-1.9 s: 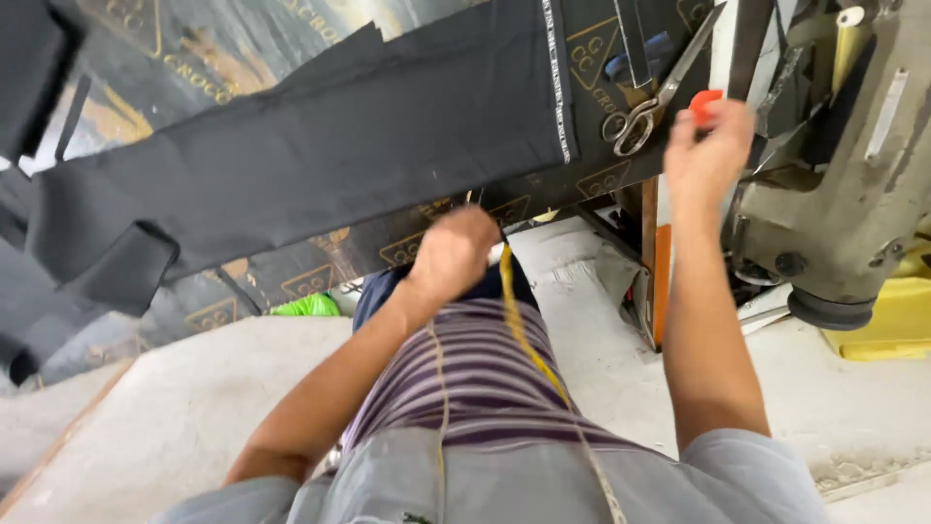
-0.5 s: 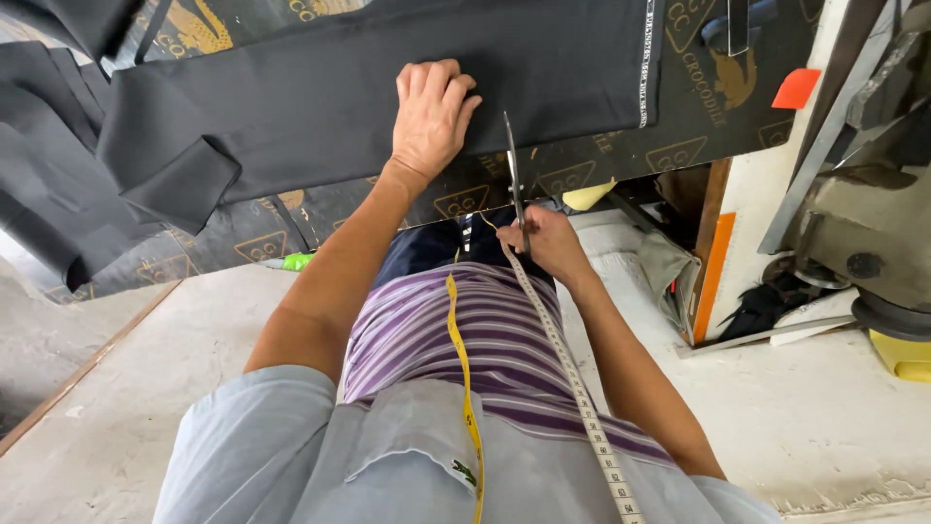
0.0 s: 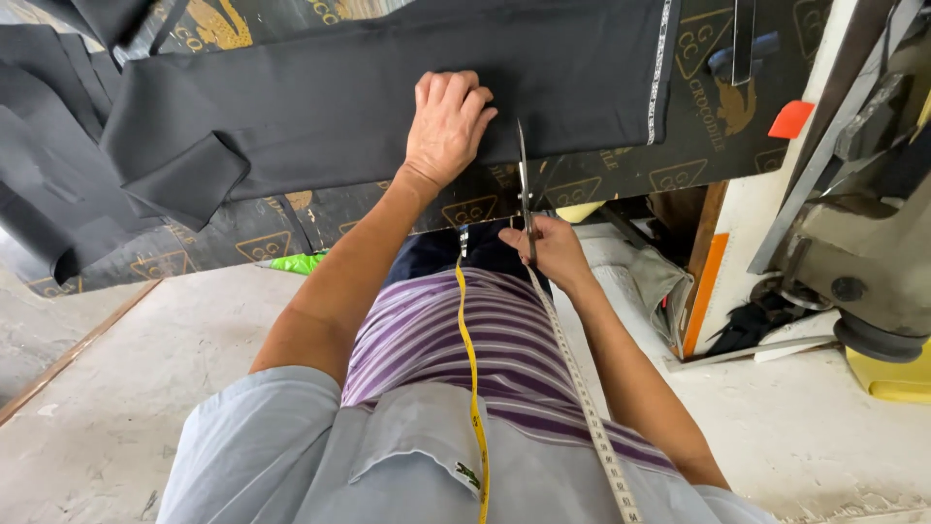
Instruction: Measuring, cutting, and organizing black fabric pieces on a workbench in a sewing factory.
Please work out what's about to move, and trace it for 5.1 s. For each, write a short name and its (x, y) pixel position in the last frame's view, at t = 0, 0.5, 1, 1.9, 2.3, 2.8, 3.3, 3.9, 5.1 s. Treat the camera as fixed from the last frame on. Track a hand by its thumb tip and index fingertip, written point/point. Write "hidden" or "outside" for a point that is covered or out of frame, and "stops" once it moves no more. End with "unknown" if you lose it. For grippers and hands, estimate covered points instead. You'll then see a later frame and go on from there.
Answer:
metal tailor's scissors: (525, 195) (522, 173) (526, 171) (754, 117) (737, 71) (732, 71) (682, 81) (657, 76) (654, 61)
left hand: (492, 105)/(485, 95) (490, 104)/(485, 95) (493, 105)/(488, 97) (608, 132)/(578, 132) (635, 131)/(581, 120) (636, 131)/(576, 120) (638, 131)/(572, 118) (637, 129)/(573, 114) (597, 139)/(572, 115)
right hand: (500, 229)/(527, 249) (495, 208)/(522, 229) (501, 210)/(525, 233) (766, 175)/(813, 154) (777, 116)/(797, 85) (764, 117)/(812, 60) (715, 126)/(761, 73) (688, 124)/(716, 90) (682, 117)/(728, 73)

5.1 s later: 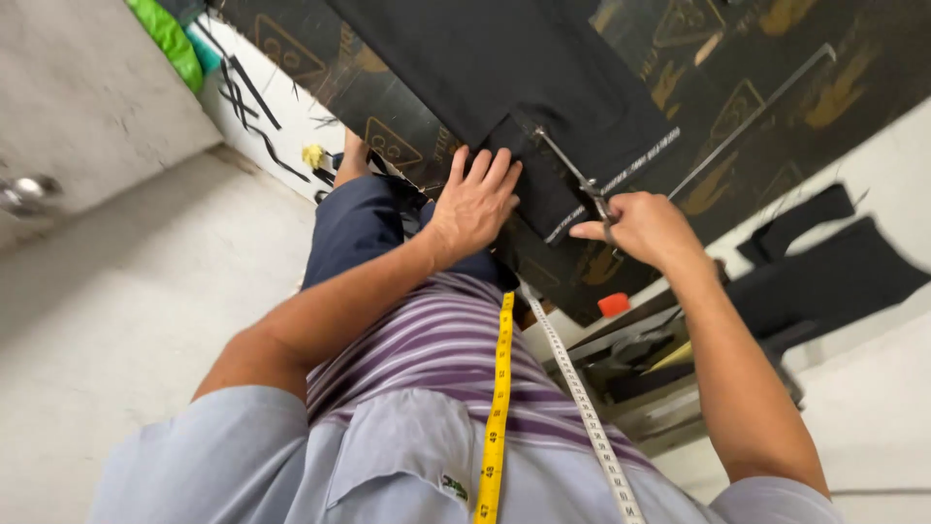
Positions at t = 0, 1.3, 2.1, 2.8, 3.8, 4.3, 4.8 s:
metal tailor's scissors: (591, 189) (450, 264) (483, 254) (461, 253) (529, 286) (529, 306) (555, 289)
small black fabric rectangle: (541, 189) (533, 230) (544, 217) (527, 211) (500, 221) (541, 219) (538, 226)
left hand: (517, 198)/(520, 165) (542, 230)/(581, 216) (518, 218)/(558, 207) (492, 222)/(537, 206) (464, 223)/(514, 212) (528, 209)/(547, 213) (527, 217)/(549, 221)
right hand: (575, 238)/(617, 240) (419, 272)/(401, 253) (453, 276)/(438, 240) (447, 262)/(416, 249) (512, 281)/(482, 279) (483, 305)/(468, 322) (499, 287)/(500, 307)

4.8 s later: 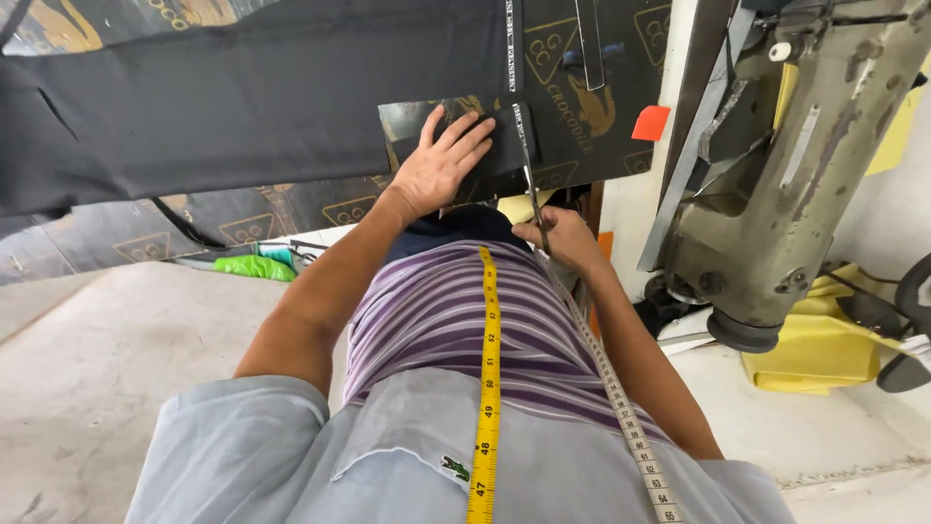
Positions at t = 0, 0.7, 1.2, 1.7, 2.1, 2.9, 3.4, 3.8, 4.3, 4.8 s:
metal tailor's scissors: (532, 189) (515, 160) (518, 171) (572, 107) stops
orange tailor's chalk: (650, 124) (650, 124) (650, 124) (650, 124) (658, 123) (590, 132) (441, 138) (558, 106) (586, 115) (574, 128)
small black fabric rectangle: (487, 153) (487, 153) (486, 158) (455, 142) (443, 144) (446, 137) (438, 144) (475, 147) (481, 133) (482, 133)
left hand: (472, 157)/(492, 140) (475, 158)/(495, 140) (477, 163)/(495, 144) (481, 160)/(484, 142) (505, 154)/(487, 157) (478, 147)/(475, 149) (426, 147)/(417, 147) (467, 148)/(474, 127) (500, 148)/(487, 153) (496, 147)/(490, 155)
right hand: (504, 229)/(529, 239) (495, 217)/(526, 229) (498, 217)/(529, 229) (539, 149)/(559, 139) (629, 121)/(674, 112) (580, 131)/(584, 124) (454, 144)/(459, 145) (558, 111)/(563, 108) (584, 122)/(583, 112) (571, 135)/(569, 126)

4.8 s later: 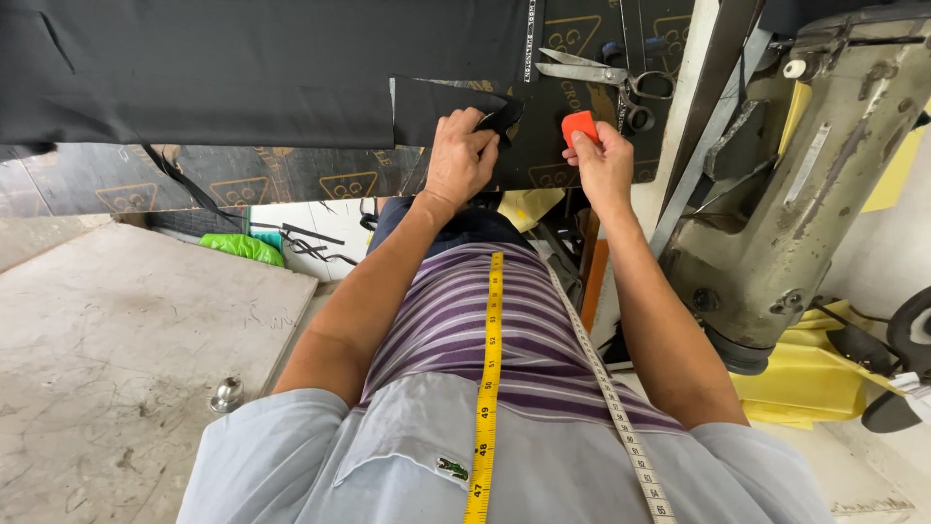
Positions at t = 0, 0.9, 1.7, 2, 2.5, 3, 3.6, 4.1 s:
orange tailor's chalk: (579, 128) (579, 128) (500, 118) (613, 122) (609, 102) stops
small black fabric rectangle: (487, 124) (491, 125) (460, 119) (462, 121) (458, 71) outside outside hidden
left hand: (500, 136)/(493, 144) (491, 131)/(487, 132) (432, 116)/(433, 120) (508, 149)/(490, 107) (401, 59)/(412, 50) outside outside outside
right hand: (576, 135)/(574, 126) (574, 133)/(573, 124) (517, 128)/(519, 126) (623, 131)/(640, 105) (437, 98)/(454, 108) outside outside (147, 90)/(136, 24)

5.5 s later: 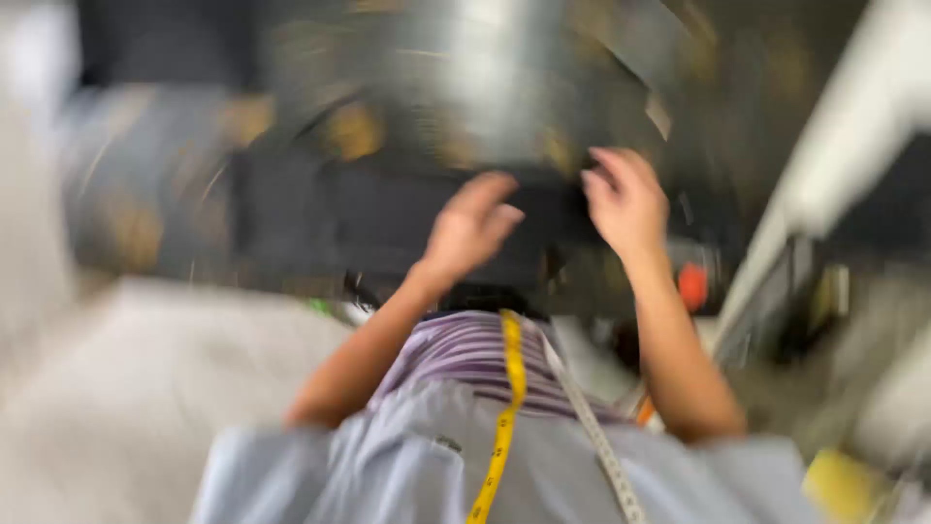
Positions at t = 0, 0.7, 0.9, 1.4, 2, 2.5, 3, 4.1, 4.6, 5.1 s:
long black fabric strip: hidden (574, 137) (574, 131) (524, 114) (187, 292) (356, 268) (456, 245) (376, 268) hidden hidden
left hand: (504, 235)/(498, 207) (594, 137)/(589, 111) (609, 106)/(606, 101) (564, 101)/(544, 58) outside (205, 348)/(139, 368) (412, 319)/(386, 337) (343, 338)/(292, 267) unknown
right hand: (582, 194)/(589, 177) (619, 193)/(623, 180) (640, 181)/(641, 168) (577, 165)/(560, 114) (465, 286)/(486, 287) (543, 167)/(548, 152) (559, 187)/(561, 170) (449, 256)/(471, 247) (483, 229)/(516, 210) (584, 227)/(620, 205)

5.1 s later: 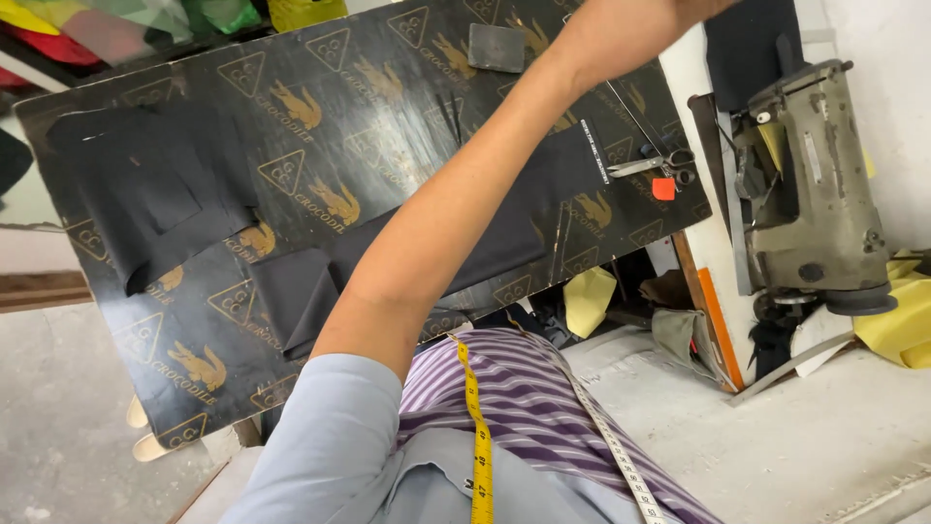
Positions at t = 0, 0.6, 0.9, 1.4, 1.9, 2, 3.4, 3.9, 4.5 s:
large black fabric panel: (487, 233) (487, 233) (487, 233) (487, 233) (487, 233) (487, 233) hidden (468, 220) (513, 202)
long black fabric strip: hidden (447, 230) (491, 218) (489, 219) (397, 193) (280, 157) hidden (194, 206) (194, 206)
right hand: (629, 134)/(657, 115) (586, 172)/(598, 158) (547, 193)/(546, 183) (545, 188)/(551, 178) (385, 178)/(395, 190) (280, 158)/(304, 162) (565, 253)/(572, 224) (630, 246)/(639, 225) (594, 167)/(613, 141)

